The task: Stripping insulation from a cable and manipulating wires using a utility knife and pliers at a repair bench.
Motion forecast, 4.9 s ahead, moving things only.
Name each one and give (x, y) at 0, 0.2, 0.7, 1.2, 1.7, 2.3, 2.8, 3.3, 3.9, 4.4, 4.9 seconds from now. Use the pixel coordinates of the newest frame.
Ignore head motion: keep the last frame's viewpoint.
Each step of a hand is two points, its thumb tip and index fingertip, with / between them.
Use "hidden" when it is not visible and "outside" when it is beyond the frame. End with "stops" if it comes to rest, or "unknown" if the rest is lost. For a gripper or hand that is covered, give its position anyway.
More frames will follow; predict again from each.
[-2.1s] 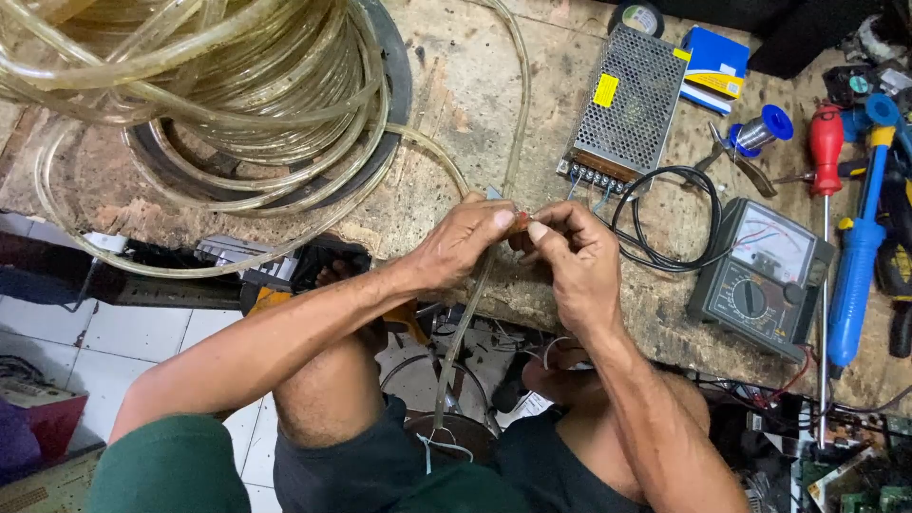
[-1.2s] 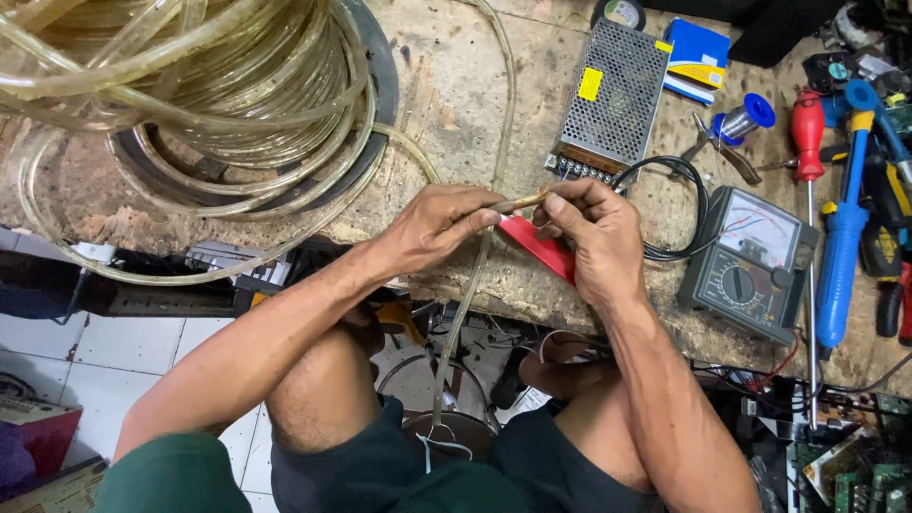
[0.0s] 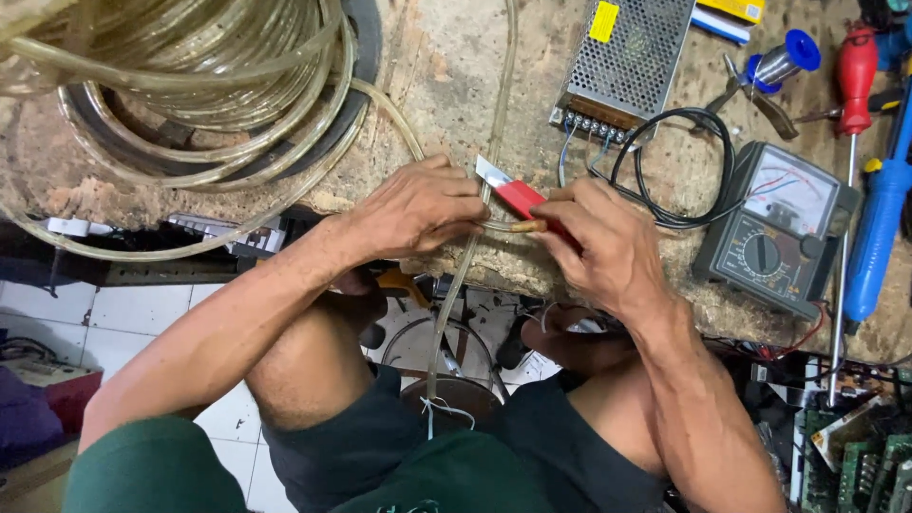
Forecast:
clear yellowish rope-light cable: (413, 145) (412, 146) (413, 148) (434, 148) (436, 148) (467, 129) (454, 127) (437, 122) (441, 114) (433, 116) (431, 118)
yellow and black pliers: hidden hidden hidden hidden hidden hidden hidden (878, 213) (558, 213) (540, 224) (511, 244)
left hand: (476, 230)/(484, 220) (474, 228)/(497, 215) (476, 221)/(503, 211) (478, 211)/(486, 195) (479, 219)/(498, 202) (455, 221)/(501, 205) (472, 227)/(502, 189) (468, 211)/(501, 184) (501, 190)/(520, 160) (490, 174)/(515, 158) (455, 157)/(489, 161)
right hand: (535, 235)/(540, 214) (526, 236)/(533, 215) (522, 232)/(527, 230) (487, 211)/(502, 207) (514, 225)/(522, 207) (897, 195)/(904, 193) outside (862, 207)/(897, 160) (561, 251)/(575, 226) (522, 253)/(548, 262) (517, 266)/(509, 295)

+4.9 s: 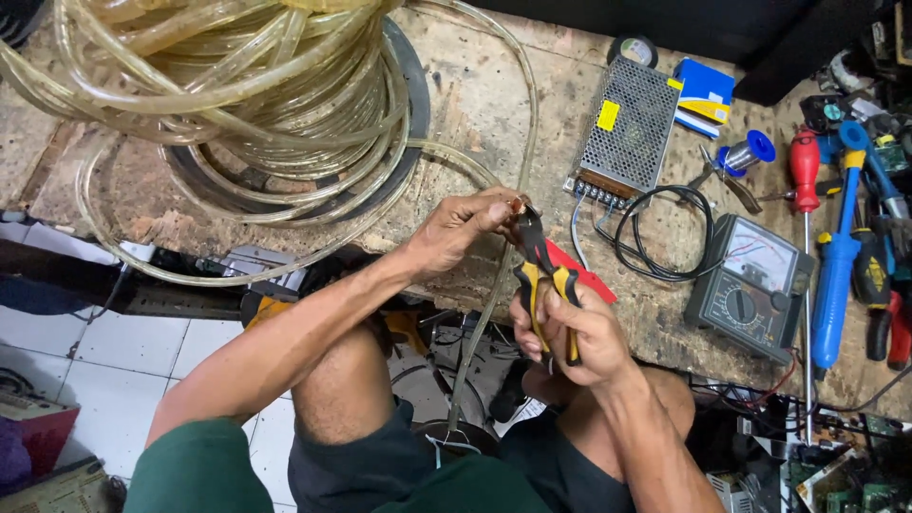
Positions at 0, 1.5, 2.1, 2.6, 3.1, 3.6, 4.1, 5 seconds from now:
clear yellowish rope-light cable: (480, 174) (486, 175) (488, 176) (491, 179) (483, 171) (466, 223) (462, 233) (467, 246)
yellow and black pliers: (543, 276) (566, 281) (554, 283) (546, 261) (531, 277) (488, 320) (470, 346) (473, 341)
left hand: (498, 205)/(524, 210) (486, 212)/(534, 207) (489, 214)/(540, 202) (492, 219)/(546, 200) (512, 228)/(522, 209) (451, 257)/(461, 289) (443, 263)/(445, 303) (430, 276)/(435, 312)
right hand: (549, 294)/(539, 319) (546, 312)/(554, 307) (552, 310)/(569, 276) (527, 289)/(547, 277) (505, 290)/(528, 298) (469, 341)/(489, 365) (487, 340)/(484, 377) (454, 363)/(462, 371)

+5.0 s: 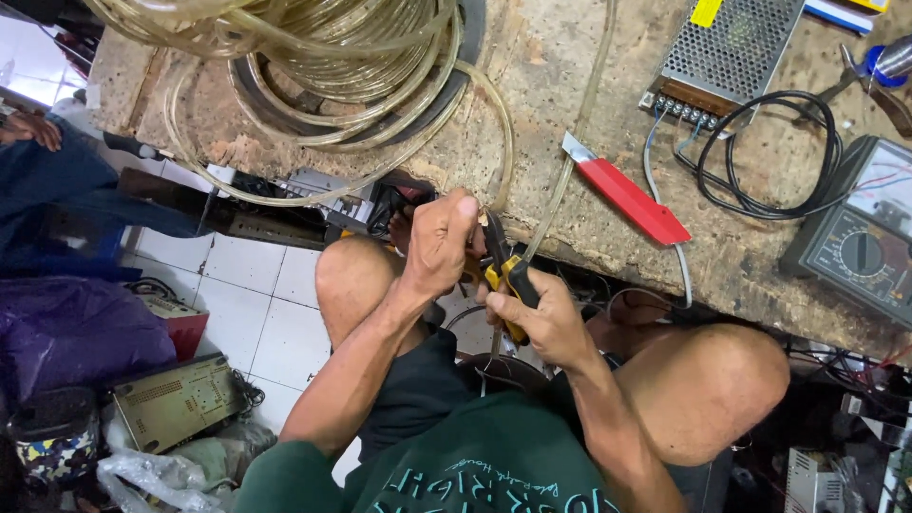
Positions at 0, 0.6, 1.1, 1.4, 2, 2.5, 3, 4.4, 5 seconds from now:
clear yellowish rope-light cable: (507, 171) (519, 171) (512, 167) (490, 164) (489, 168) (474, 148) (468, 151) (470, 154) (461, 152)
yellow and black pliers: (509, 272) (528, 256) (518, 257) (498, 265) (470, 278) (456, 271) (445, 254) (462, 262) (445, 258)
left hand: (465, 201)/(472, 241) (472, 196)/(492, 225) (461, 194)/(473, 232) (449, 181)/(464, 235) (439, 182)/(448, 223) (436, 194)/(454, 180) (399, 182)/(424, 179) (417, 181)/(426, 178) (398, 178)/(416, 178)
right hand: (487, 293)/(495, 302) (518, 287)/(537, 263) (522, 289)/(538, 264) (479, 288)/(502, 313) (492, 281)/(483, 317) (445, 286)/(445, 307) (421, 267)/(418, 286) (483, 254)/(470, 294) (431, 261)/(437, 287)

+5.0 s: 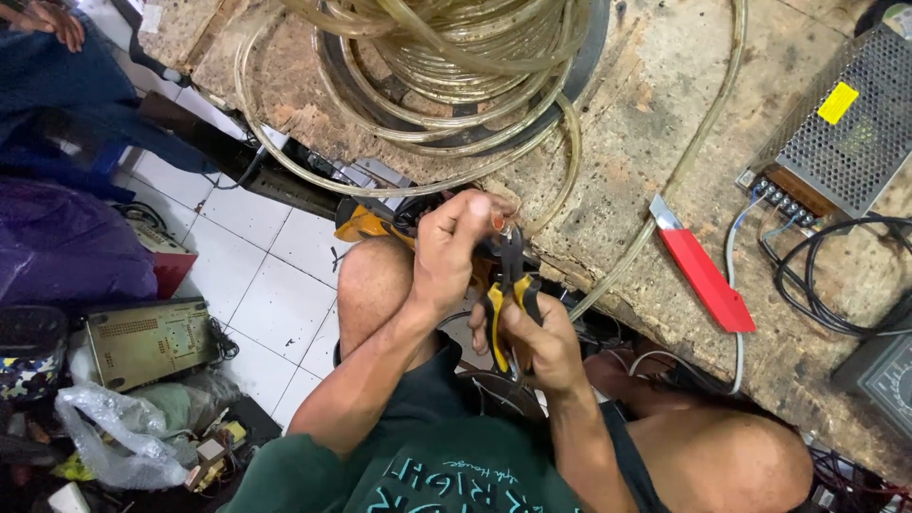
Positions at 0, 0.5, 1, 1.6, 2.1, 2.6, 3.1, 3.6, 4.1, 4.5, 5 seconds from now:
clear yellowish rope-light cable: (563, 194) (580, 211) (601, 226) (625, 228) (618, 221) (614, 217) (616, 214) (622, 211) (626, 203) (631, 200) (630, 196)
red utility knife: (703, 274) (703, 274) (703, 274) (703, 274) (691, 250) (598, 255) (621, 262) (637, 255) (626, 227) (638, 229) (652, 220)
yellow and black pliers: (512, 295) (543, 306) (593, 308) (794, 313) (798, 342) stops
left hand: (488, 204)/(505, 206) (516, 220)/(520, 234) (549, 237)/(553, 249) (575, 229)/(580, 237) (567, 206)/(565, 211) (564, 202)/(556, 209) (559, 201)/(558, 208) (562, 214)/(567, 206) (576, 198)/(569, 195) (576, 189)/(572, 194) (581, 180)/(575, 188)
right hand: (505, 300)/(501, 326) (516, 323)/(525, 342) (568, 341)/(596, 316) (765, 320)/(824, 337) (687, 275)/(687, 233) (605, 280)/(602, 248) (626, 275)/(601, 245) (648, 272)/(620, 242) (651, 246)/(638, 232) (660, 241)/(644, 223) (664, 236)/(646, 216)

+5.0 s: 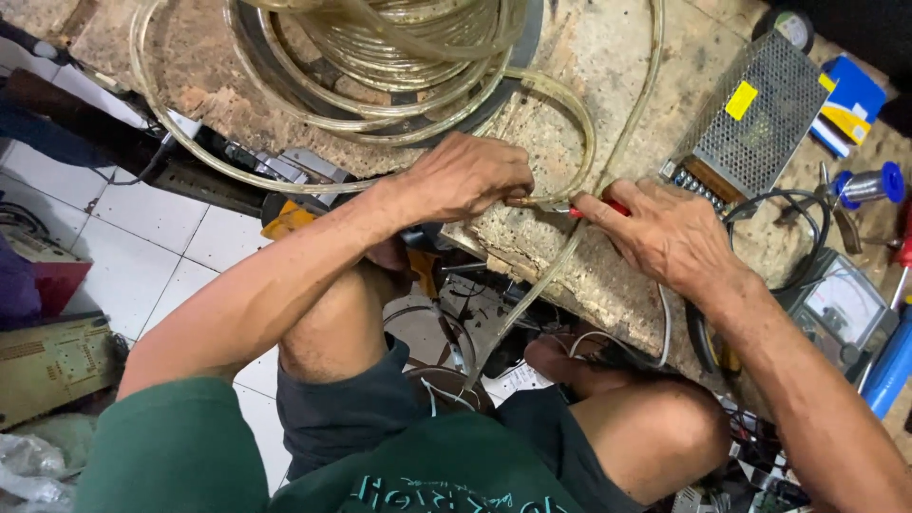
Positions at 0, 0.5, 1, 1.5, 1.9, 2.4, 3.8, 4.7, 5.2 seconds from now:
clear yellowish rope-light cable: (570, 187) (554, 193) (558, 182) (556, 186) (549, 212) (576, 222) (603, 227) (548, 222) (546, 223)
red utility knife: (591, 209) (545, 221) (550, 219) (554, 219) (626, 224) (583, 335) (644, 272) (584, 274) (616, 253)
left hand: (524, 171)/(518, 179) (487, 208)/(496, 203) (465, 188)/(482, 205) (489, 200)/(493, 203) (505, 228)/(510, 219) (541, 256)/(537, 266) (589, 248)/(585, 272) (492, 233)/(489, 247) (500, 235)/(494, 241)
right hand: (603, 224)/(586, 206) (591, 240)/(550, 213) (603, 225)/(550, 202) (587, 226)/(551, 202) (624, 239)/(631, 212) (581, 264)/(585, 262) (581, 275)/(568, 288) (584, 282)/(579, 255) (574, 258)/(553, 246)

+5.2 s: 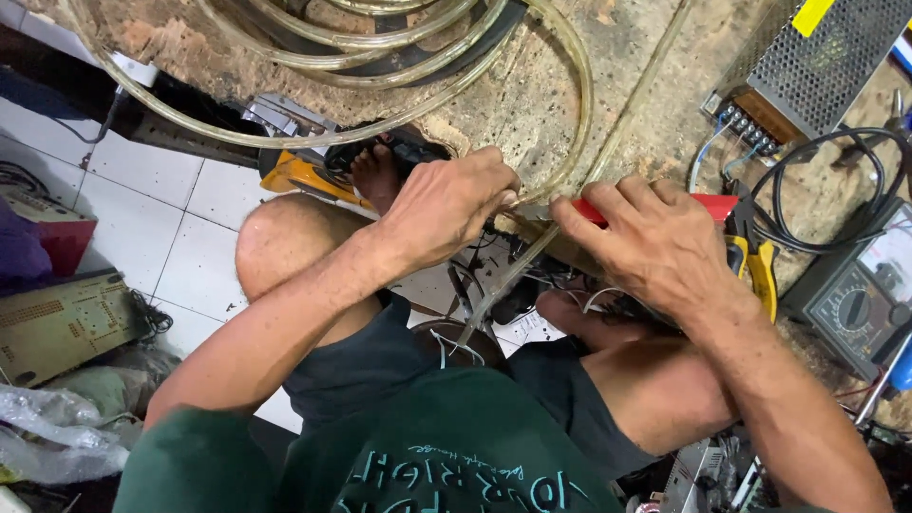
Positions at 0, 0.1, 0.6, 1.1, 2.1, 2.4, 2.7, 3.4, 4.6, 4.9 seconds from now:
clear yellowish rope-light cable: (560, 174) (561, 173) (558, 172) (560, 168) (593, 148) (576, 139) (586, 140) (587, 129) (570, 97) (570, 96)
red utility knife: (641, 209) (642, 206) (640, 188) (657, 154) (657, 169) (686, 197) stops
yellow and black pliers: (751, 256) (751, 256) (751, 256) (751, 256) (751, 256) (745, 250) (829, 262) (566, 191) (551, 235) (562, 224)
left hand: (506, 189)/(499, 196) (506, 190)/(498, 195) (470, 194)/(494, 193) (483, 192)/(491, 197) (512, 160)/(517, 150) (499, 127)/(506, 133) (503, 136)/(515, 132) (496, 138)/(513, 128) (519, 125)/(520, 122) (524, 121)/(537, 134)
right hand: (592, 214)/(568, 201) (588, 217)/(565, 198) (605, 206)/(564, 193) (626, 173)/(581, 172) (654, 207)/(686, 167) (712, 261)/(750, 279) (770, 264)/(803, 278) (562, 236)/(586, 214) (528, 246)/(518, 269) (519, 253)/(527, 259)

